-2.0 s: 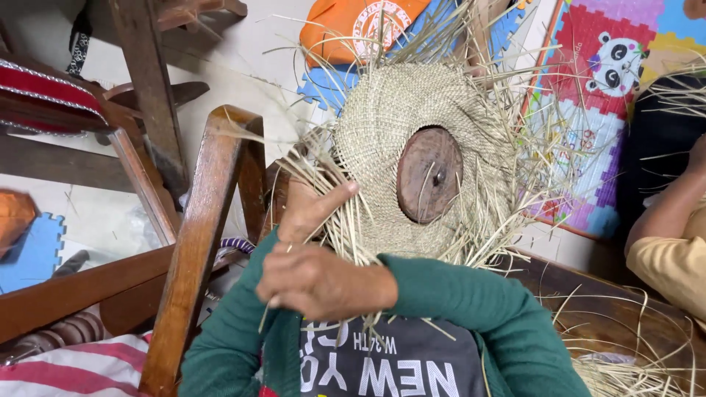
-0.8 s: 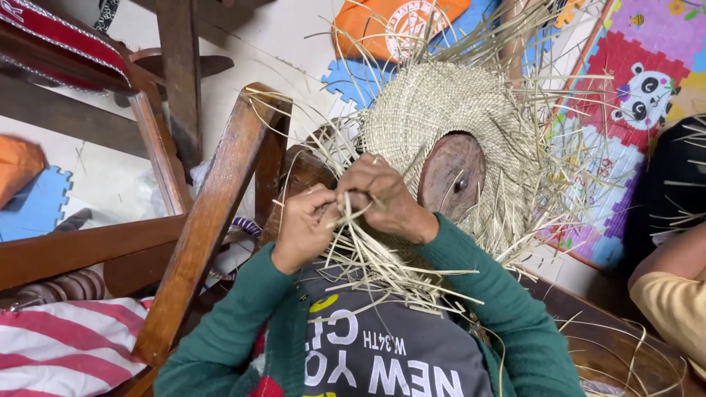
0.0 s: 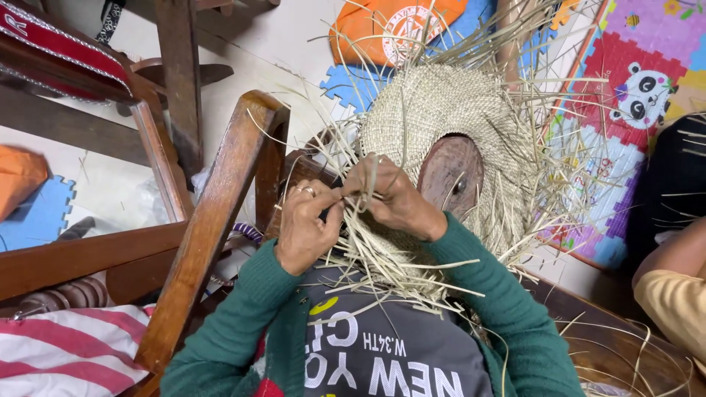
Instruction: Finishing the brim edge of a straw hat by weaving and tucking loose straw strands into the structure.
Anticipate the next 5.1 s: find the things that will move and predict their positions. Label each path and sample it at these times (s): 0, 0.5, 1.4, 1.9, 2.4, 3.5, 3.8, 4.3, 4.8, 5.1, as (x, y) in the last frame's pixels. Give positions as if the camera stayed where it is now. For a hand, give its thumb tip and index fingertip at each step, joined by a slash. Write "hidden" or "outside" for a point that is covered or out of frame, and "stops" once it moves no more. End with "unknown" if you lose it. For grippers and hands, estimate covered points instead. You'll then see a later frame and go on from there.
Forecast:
left hand: (339, 202)/(344, 198) (345, 200)/(353, 199) (340, 201)/(349, 201) (348, 198)/(355, 200) (348, 191)/(355, 197) (352, 195)/(358, 200) (354, 191)/(358, 191) (361, 189)/(356, 193) stops
right hand: (353, 196)/(341, 190) (360, 205)/(353, 203) (347, 206)/(345, 197) (353, 206)/(353, 198) (355, 181)/(358, 177) (365, 193)/(364, 187) (362, 180)/(364, 174) (360, 160)/(357, 161) (367, 174)/(364, 172) (339, 162)/(326, 167)

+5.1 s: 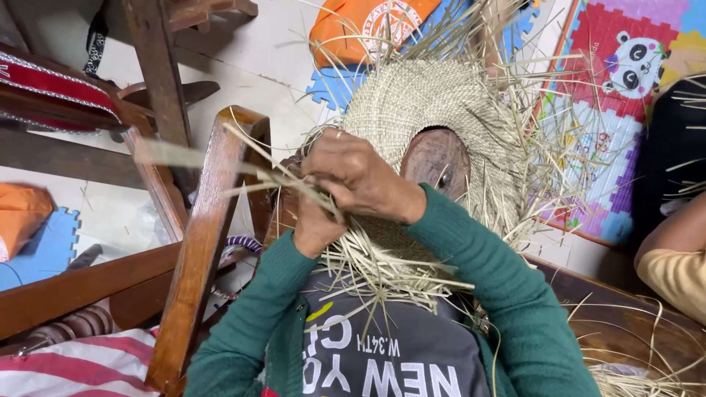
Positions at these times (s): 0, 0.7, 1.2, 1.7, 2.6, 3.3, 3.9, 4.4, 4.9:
left hand: (348, 192)/(347, 195) (342, 189)/(347, 194) (344, 190)/(346, 188) (344, 188)/(345, 192) (357, 193)/(347, 185) (354, 181)/(346, 190) (337, 193)/(319, 206) (317, 196)/(315, 214) (314, 206)/(322, 213)
right hand: (317, 167)/(304, 172) (353, 188)/(351, 186) (342, 183)/(347, 184) (363, 189)/(362, 193) (355, 181)/(352, 179) (357, 183)/(363, 191) (305, 252)/(297, 254) (342, 178)/(337, 171) (317, 207)/(313, 199)

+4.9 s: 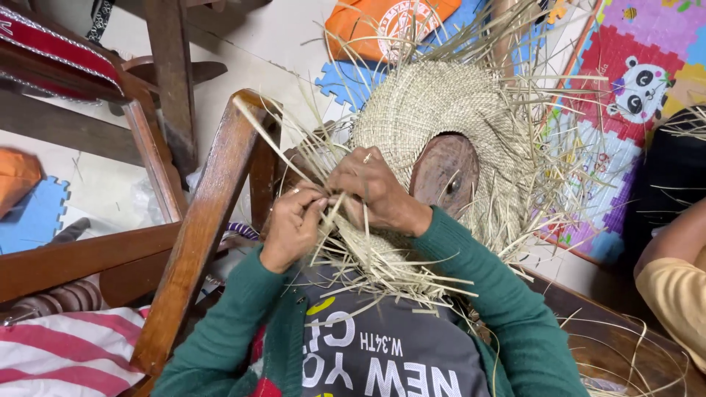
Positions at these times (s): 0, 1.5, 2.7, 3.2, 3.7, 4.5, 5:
left hand: (325, 199)/(333, 207) (332, 193)/(338, 197) (347, 191)/(356, 192) (348, 189)/(350, 200) (350, 184)/(343, 195) (354, 184)/(361, 179) (352, 177)/(351, 194)
right hand: (329, 200)/(325, 192) (345, 193)/(344, 196) (353, 195)/(353, 188) (366, 205)/(352, 188) (356, 203)/(358, 193) (353, 170)/(360, 169) (367, 195)/(364, 195)

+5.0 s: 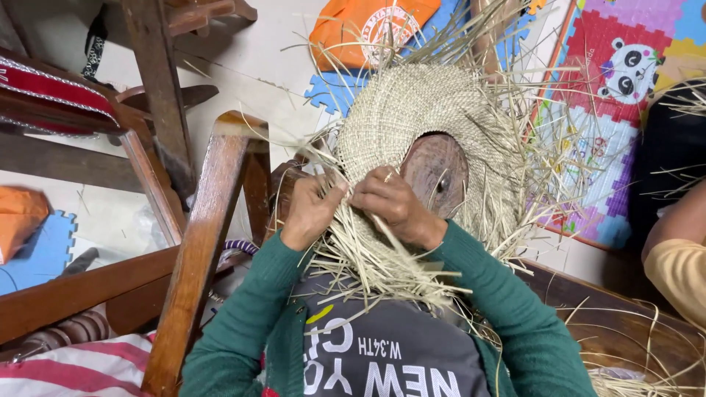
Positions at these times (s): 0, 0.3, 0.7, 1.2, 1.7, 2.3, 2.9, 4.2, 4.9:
left hand: (340, 185)/(341, 201) (342, 207)/(347, 191) (344, 186)/(346, 188) (346, 184)/(342, 187) (342, 194)/(336, 190) (349, 185)/(352, 185) (329, 202)/(328, 200) (317, 198)/(324, 199) (319, 197)/(326, 198)
right hand: (354, 201)/(352, 202) (323, 185)/(328, 188) (346, 183)/(347, 174) (378, 269)/(377, 277) (373, 213)/(368, 212) (354, 187)/(349, 192) (331, 215)/(314, 214) (322, 212)/(327, 211) (324, 216)/(325, 205)

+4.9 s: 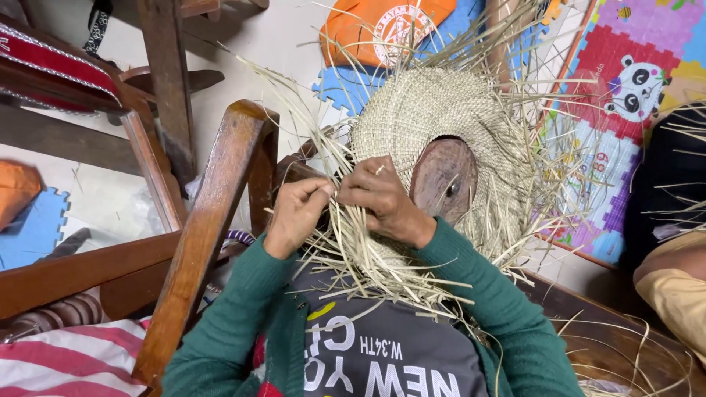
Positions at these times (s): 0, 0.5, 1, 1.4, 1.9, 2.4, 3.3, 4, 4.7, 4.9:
left hand: (328, 193)/(335, 194) (334, 187)/(340, 192) (337, 186)/(339, 192) (336, 186)/(341, 186) (339, 184)/(344, 190) (335, 183)/(339, 195) (348, 182)/(346, 194) (349, 185)/(353, 184) (350, 185)/(357, 185) (361, 191)/(361, 191)
right hand: (334, 212)/(334, 201) (336, 199)/(336, 193) (342, 177)/(344, 179) (341, 179)/(338, 174) (351, 200)/(346, 190) (344, 188)/(344, 187) (342, 167)/(352, 165) (353, 159)/(359, 166) (363, 171)/(362, 175) (349, 173)/(350, 170)

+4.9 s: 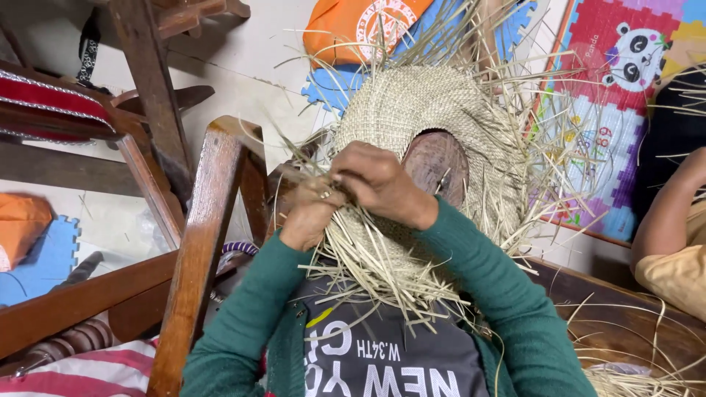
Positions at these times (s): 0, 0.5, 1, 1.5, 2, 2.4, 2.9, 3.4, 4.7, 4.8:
left hand: (350, 192)/(350, 192) (345, 185)/(336, 180) (345, 176)/(342, 169) (349, 184)/(336, 182) (314, 198)/(319, 200) (314, 204)/(319, 209) (312, 205)/(316, 211) (321, 202)/(325, 204) (324, 192)/(324, 200) (323, 191)/(323, 202)
right hand: (334, 176)/(335, 172) (350, 173)/(347, 170) (357, 172)/(358, 177) (279, 254)/(278, 262) (367, 178)/(348, 169) (318, 151)/(295, 83) (327, 193)/(314, 189) (327, 199)/(313, 185) (322, 180)/(329, 179) (323, 187)/(332, 186)

